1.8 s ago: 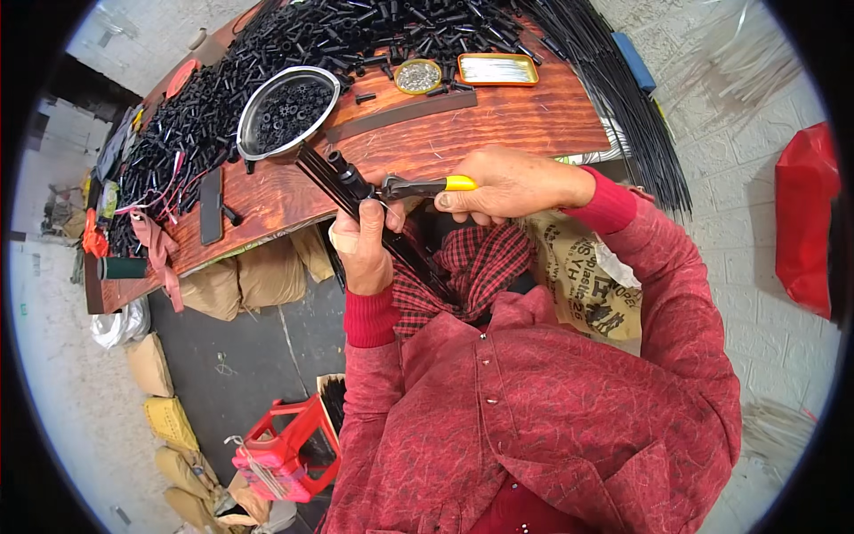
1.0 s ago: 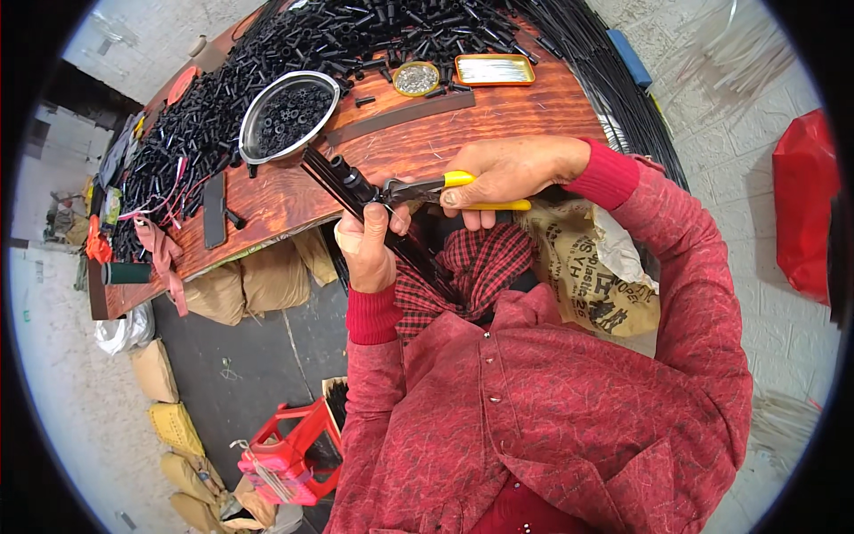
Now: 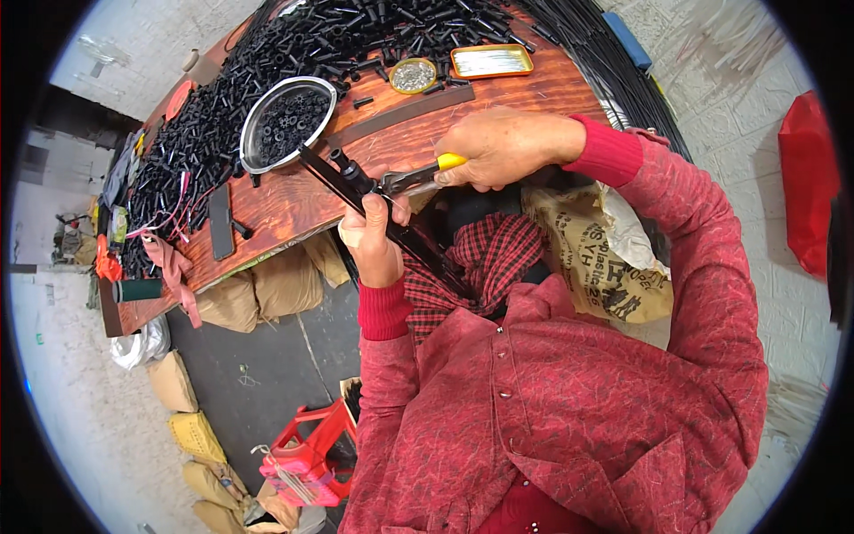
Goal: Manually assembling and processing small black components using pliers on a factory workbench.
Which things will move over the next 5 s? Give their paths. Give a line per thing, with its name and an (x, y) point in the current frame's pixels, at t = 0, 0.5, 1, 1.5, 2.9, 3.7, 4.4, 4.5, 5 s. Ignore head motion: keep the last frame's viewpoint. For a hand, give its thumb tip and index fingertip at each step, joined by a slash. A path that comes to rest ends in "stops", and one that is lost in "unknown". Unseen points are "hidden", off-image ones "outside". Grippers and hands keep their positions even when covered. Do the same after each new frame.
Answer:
yellow-handled pliers: (432, 171) (426, 176) (423, 191) (424, 193) (436, 199) (445, 198) (463, 212) (461, 206) (462, 202)
left hand: (369, 190)/(384, 169) (371, 198)/(380, 180) (341, 207)/(362, 171) (350, 213)/(367, 179) (382, 220)/(379, 184) (383, 212)/(376, 179) (396, 215)/(393, 178) (397, 208)/(392, 176) (398, 208)/(395, 179)
right hand: (442, 183)/(469, 179) (445, 188)/(457, 171) (429, 204)/(451, 216) (433, 209)/(453, 212) (467, 209)/(420, 171) (468, 241)/(474, 201) (487, 191)/(504, 257) (492, 217)/(502, 236) (497, 230)/(472, 224)

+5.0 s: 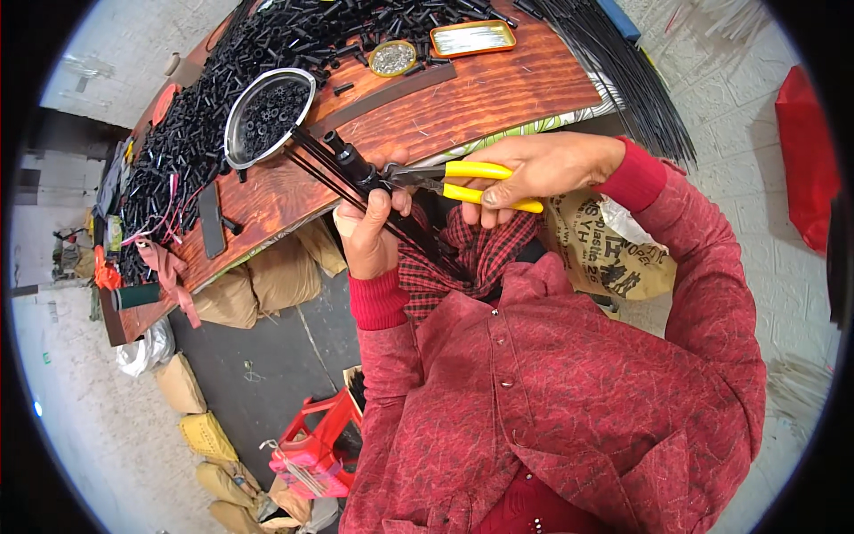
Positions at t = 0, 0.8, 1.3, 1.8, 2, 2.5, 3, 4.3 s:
yellow-handled pliers: (444, 180) (437, 179) (438, 183) (438, 171) (434, 173) (437, 148) (465, 104) (485, 102)
black umbrella rib assembly: (379, 206) (375, 209) (375, 213) (380, 211) (381, 211) (363, 214) (381, 128) (558, 184)
left hand: (378, 190)/(375, 162) (369, 195)/(371, 159) (352, 191)/(362, 156) (368, 193)/(371, 157) (369, 193)/(375, 161) (338, 191)/(354, 179) (411, 170)/(422, 173) (474, 222)/(499, 208)
right hand: (482, 207)/(457, 203) (460, 201)/(464, 202) (459, 198)/(475, 217) (463, 188)/(492, 198) (461, 191)/(491, 192) (455, 168)/(467, 178) (484, 125)/(480, 107) (507, 210)/(513, 213)

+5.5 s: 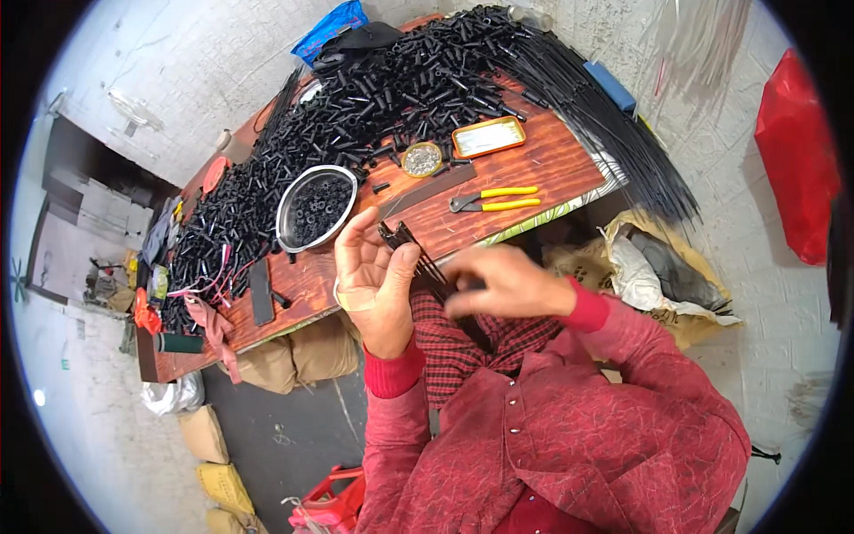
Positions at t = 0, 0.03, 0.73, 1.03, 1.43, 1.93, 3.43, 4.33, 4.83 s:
black umbrella rib assembly: (434, 278) (429, 280) (424, 292) (436, 290) (434, 285) (436, 288) (437, 300) (444, 254) (463, 225)
left hand: (411, 244)/(369, 209) (407, 247)/(365, 211) (401, 269)/(343, 211) (429, 272)/(344, 199) (404, 260)/(348, 201) (396, 254)/(390, 223) (379, 269)/(373, 263) (383, 169)/(384, 163) (351, 176)/(350, 171)
right hand: (453, 323)/(461, 292) (451, 308)/(454, 282) (470, 239)/(445, 231) (409, 244)/(404, 254) (413, 224)/(399, 245) (424, 209)/(414, 240) (392, 275)/(385, 264) (428, 233)/(418, 226) (459, 207)/(457, 204)

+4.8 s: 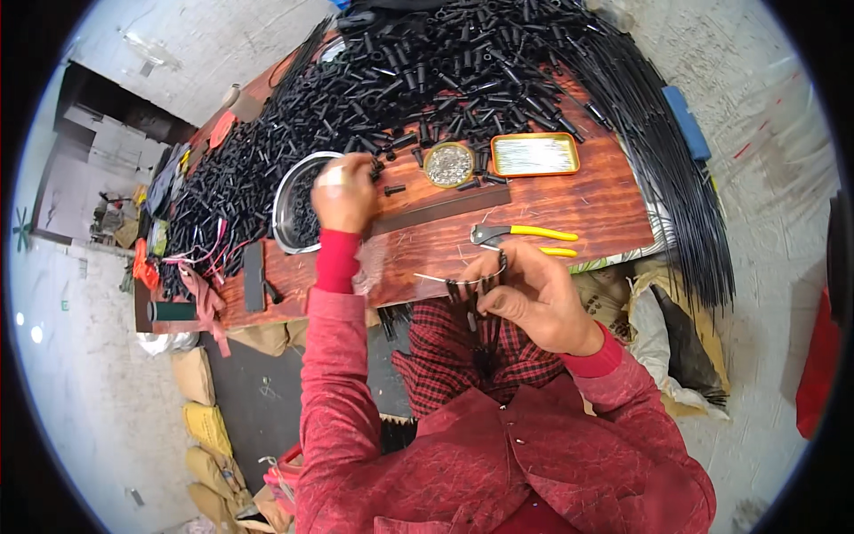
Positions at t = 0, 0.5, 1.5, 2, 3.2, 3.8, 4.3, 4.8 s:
black umbrella rib assembly: (480, 322) (455, 345) (413, 372) (417, 379) (418, 377) (417, 384) stops
round black plastic notched cap: hidden hidden (352, 301) (354, 304) (357, 303) (359, 321) (363, 331) (359, 326)
left hand: (360, 171)/(359, 164) (340, 197)/(332, 194) (342, 321)/(346, 277) (338, 332)/(341, 280) (343, 331)/(342, 278) (346, 335)/(349, 304) (353, 348)/(354, 320) (335, 362)/(341, 307)
right hand: (481, 303)/(479, 284) (457, 318)/(459, 297) (386, 347)/(374, 319) (385, 357)/(381, 335) (383, 353)/(376, 328) (380, 357)/(374, 341) (387, 365)/(371, 346) (382, 356)/(372, 342)

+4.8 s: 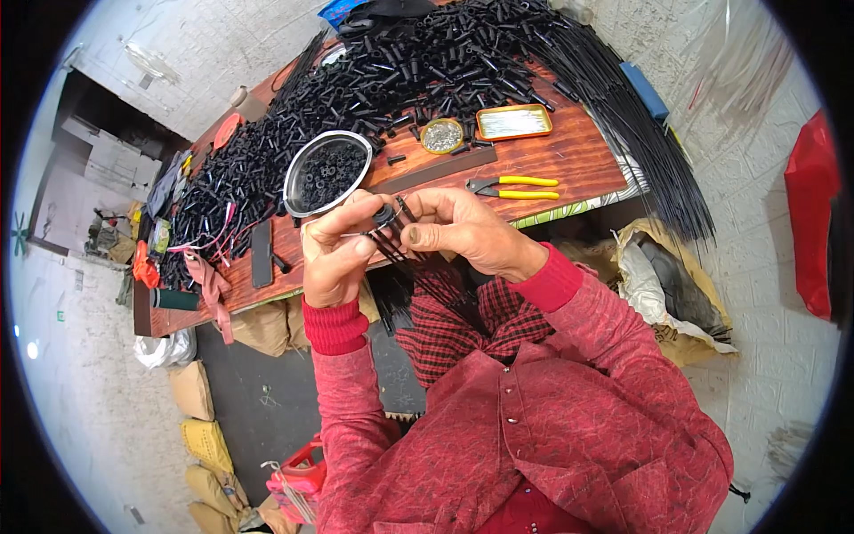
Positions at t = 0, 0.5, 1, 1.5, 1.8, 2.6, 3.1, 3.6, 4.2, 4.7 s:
round black plastic notched cap: (384, 215) (385, 204) (389, 214) (387, 214) (386, 222) (402, 219) (400, 217) (405, 223) (371, 196) (358, 204)
left hand: (361, 248)/(370, 202) (385, 226)/(372, 189) (389, 234)/(375, 205) (386, 244)/(379, 211) (380, 249)/(375, 215) (404, 252)/(394, 215) (395, 244)/(395, 203) (394, 242)/(396, 211) (375, 218)/(364, 182) (366, 219)/(356, 184)
right hand: (406, 233)/(395, 231) (407, 219)/(398, 217) (413, 226)/(400, 226) (410, 234)/(408, 237) (408, 240)/(413, 246) (424, 234)/(420, 245) (427, 232)/(413, 234) (424, 238)/(418, 241) (386, 220)/(401, 223) (387, 227)/(390, 226)

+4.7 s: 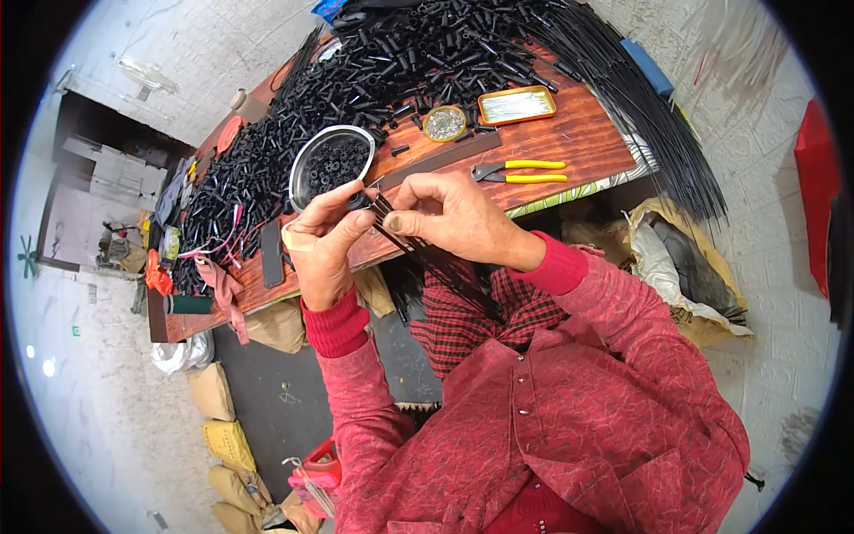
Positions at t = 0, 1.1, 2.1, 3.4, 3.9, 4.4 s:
yellow-handled pliers: (511, 172) (511, 172) (511, 172) (511, 172) (507, 172) (511, 154)
round black plastic notched cap: (359, 200) (358, 208) (369, 205) (384, 196) (363, 186) (366, 185)
left hand: (368, 215)/(356, 181) (373, 215)/(364, 179) (387, 215)/(359, 175) (398, 204)/(385, 173) (357, 197)/(385, 173) (374, 189)/(389, 177)
right hand: (389, 221)/(393, 220) (377, 232)/(400, 224) (411, 198)/(391, 185) (426, 184)/(423, 189) (518, 185)/(518, 163) (497, 164)/(514, 177)

